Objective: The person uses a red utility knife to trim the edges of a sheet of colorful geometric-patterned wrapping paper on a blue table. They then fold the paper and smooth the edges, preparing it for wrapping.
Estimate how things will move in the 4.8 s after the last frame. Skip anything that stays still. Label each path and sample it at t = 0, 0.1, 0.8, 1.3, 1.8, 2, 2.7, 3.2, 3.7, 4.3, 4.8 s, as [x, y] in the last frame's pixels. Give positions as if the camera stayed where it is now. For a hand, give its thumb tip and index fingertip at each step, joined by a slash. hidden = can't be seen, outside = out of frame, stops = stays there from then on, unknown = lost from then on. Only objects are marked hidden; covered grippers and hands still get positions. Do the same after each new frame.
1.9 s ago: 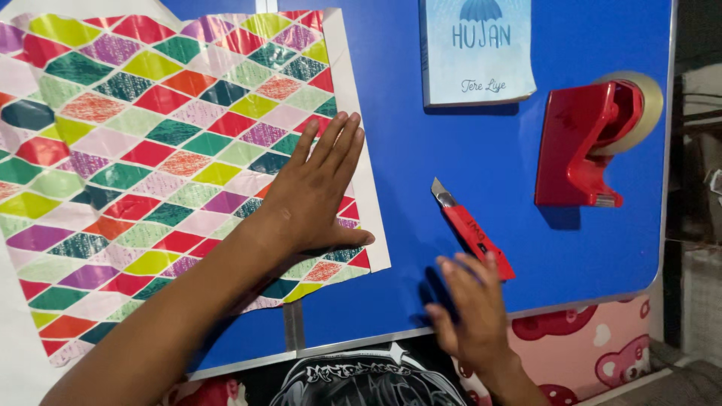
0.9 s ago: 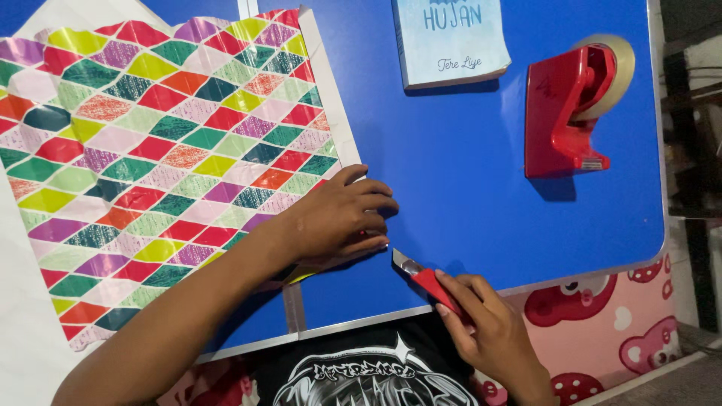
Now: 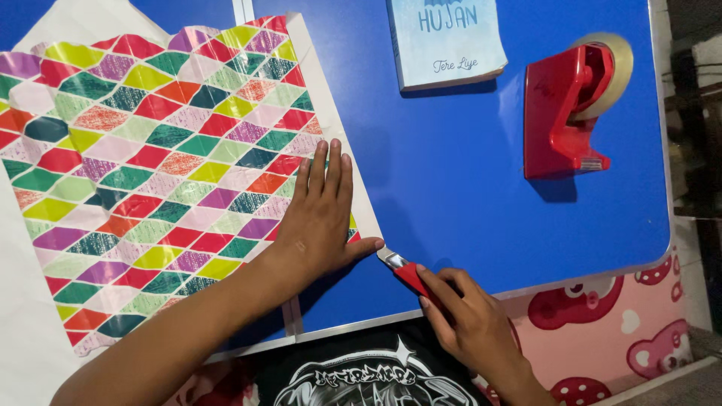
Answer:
red utility knife: [420, 283] [420, 282] [428, 269] [429, 268] [427, 260] [425, 254] [424, 244] [424, 242] [425, 236] [436, 261] [429, 250]
left hand: [381, 244]/[342, 156] [376, 245]/[342, 155] [377, 250]/[344, 160] [378, 251]/[345, 159] [377, 252]/[344, 158] [377, 252]/[344, 158] [377, 224]/[349, 156] [379, 230]/[342, 144] [378, 233]/[346, 144] [366, 254]/[369, 243] [369, 246]/[368, 241]
right hand: [424, 302]/[423, 267] [425, 303]/[423, 268] [426, 282]/[422, 251] [427, 284]/[426, 252] [425, 278]/[423, 244] [423, 272]/[420, 238] [426, 263]/[422, 228] [426, 261]/[423, 228] [431, 257]/[424, 223] [439, 282]/[433, 250] [432, 271]/[427, 236]

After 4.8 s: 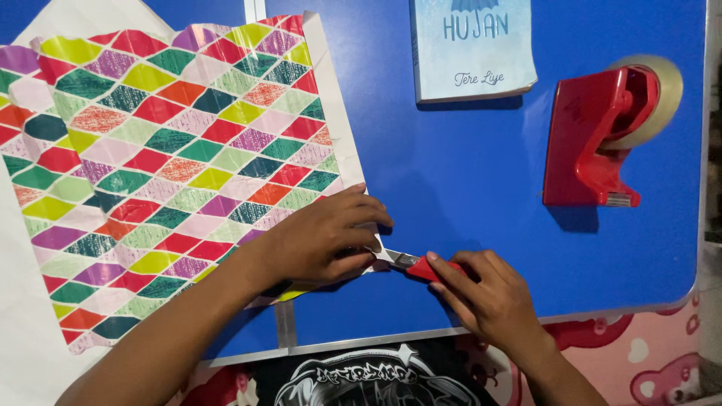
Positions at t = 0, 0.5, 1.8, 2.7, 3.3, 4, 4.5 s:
red utility knife: [432, 271] [425, 257] [426, 251] [419, 239] stops
left hand: [369, 261]/[369, 255] [381, 240]/[368, 165] [377, 240]/[344, 145] stops
right hand: [433, 288]/[431, 253] [423, 275]/[418, 241] [423, 269]/[415, 237] [417, 256]/[406, 223] [413, 250]/[403, 216] [411, 252]/[404, 217] [417, 253]/[413, 218]

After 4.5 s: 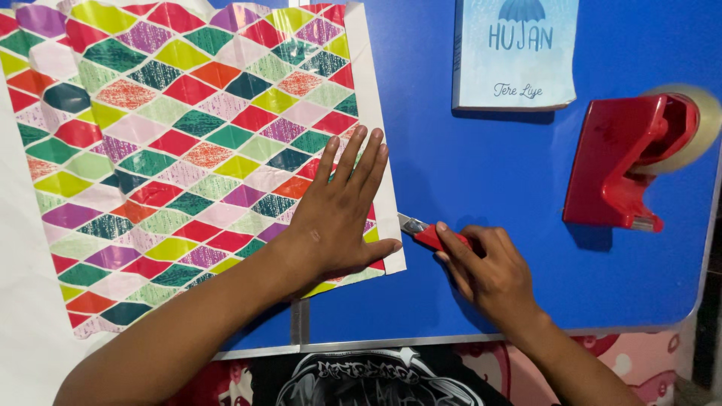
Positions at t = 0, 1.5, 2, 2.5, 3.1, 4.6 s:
red utility knife: [441, 239] [439, 220] [439, 220] [447, 218] [471, 205] [469, 200]
left hand: [400, 243]/[380, 147] [399, 232]/[387, 145] [399, 232]/[387, 146] [399, 230]/[388, 145] [381, 226]/[370, 153] [373, 190]/[399, 159]
right hand: [438, 258]/[439, 223] [430, 238]/[429, 204] [435, 237]/[433, 203] [446, 237]/[447, 202] [468, 224]/[481, 192] [462, 217]/[480, 181]

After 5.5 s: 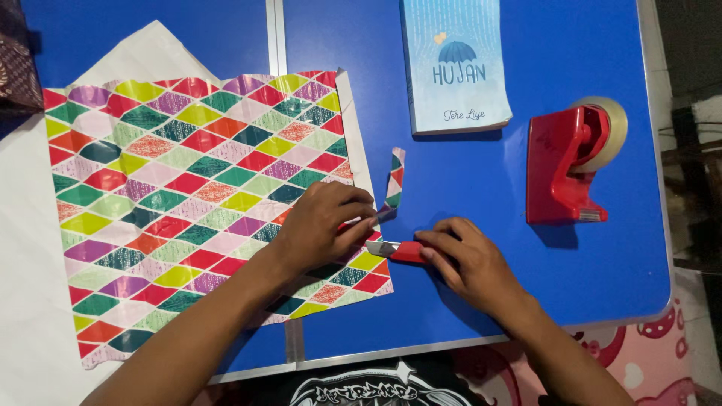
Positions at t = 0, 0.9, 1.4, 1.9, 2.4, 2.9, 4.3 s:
red utility knife: [413, 251] [417, 235] [416, 231] [415, 231] [407, 222] [408, 214] [450, 187]
colorful diamond-patterned wrapping paper: [215, 209] [212, 213] [212, 213] [212, 213] [212, 213] [212, 213] [230, 214]
left hand: [373, 224]/[372, 217] [383, 241]/[363, 168] [384, 236]/[365, 169] [382, 238]/[363, 168] [382, 237]/[362, 168] [382, 238]/[361, 168] [374, 262]/[382, 199]
right hand: [423, 253]/[419, 233] [418, 252]/[416, 217] [415, 248]/[413, 214] [415, 246]/[412, 212] [408, 238]/[405, 205] [409, 230]/[407, 198] [451, 197]/[458, 173]

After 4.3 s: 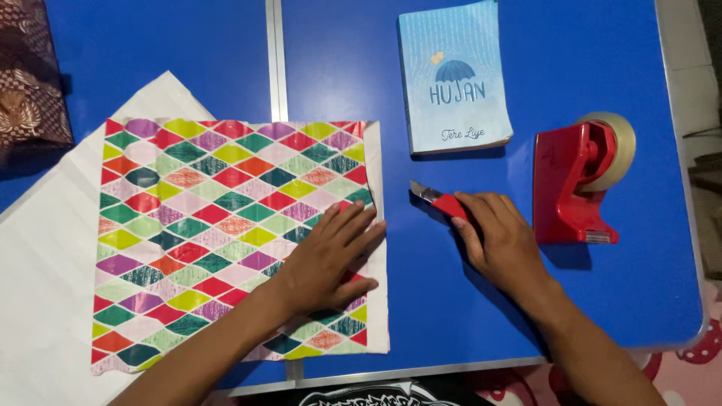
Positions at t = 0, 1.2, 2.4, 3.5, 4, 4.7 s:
red utility knife: [453, 209] [456, 174] [443, 172] [446, 171] [449, 170] [451, 169]
colorful diamond-patterned wrapping paper: [238, 240] [217, 269] [223, 253] stops
left hand: [378, 285]/[384, 222] [388, 232]/[396, 196] [379, 217]/[385, 199] [380, 218]/[388, 191] [382, 220]/[388, 186] [383, 232]/[391, 182]
right hand: [455, 219]/[460, 195] [443, 184]/[445, 160] [434, 192]/[414, 171] [442, 188]/[420, 168] [446, 183]/[418, 166] [453, 183]/[422, 165]

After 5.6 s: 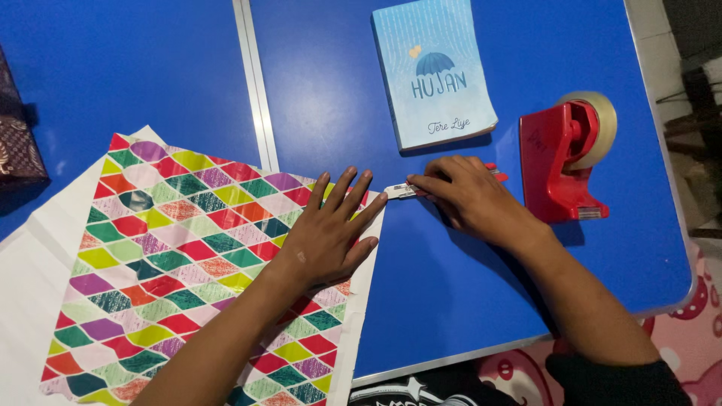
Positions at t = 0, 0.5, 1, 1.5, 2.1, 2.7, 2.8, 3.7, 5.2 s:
red utility knife: [440, 185] [441, 190] [443, 197] [443, 212] [448, 197] [440, 204] [436, 205] [439, 208] [437, 217]
left hand: [376, 239]/[382, 193] [377, 239]/[383, 191] [377, 240]/[384, 192] [378, 239]/[385, 191] [378, 224]/[377, 196] [379, 231]/[386, 204] [378, 231]/[388, 193] unknown
right hand: [429, 198]/[411, 180] [431, 202]/[414, 185] [431, 209]/[415, 191] [434, 223]/[414, 201] [437, 207]/[431, 183] [428, 217]/[411, 197] [427, 219]/[412, 197] [422, 219]/[409, 198] [425, 226]/[413, 203]

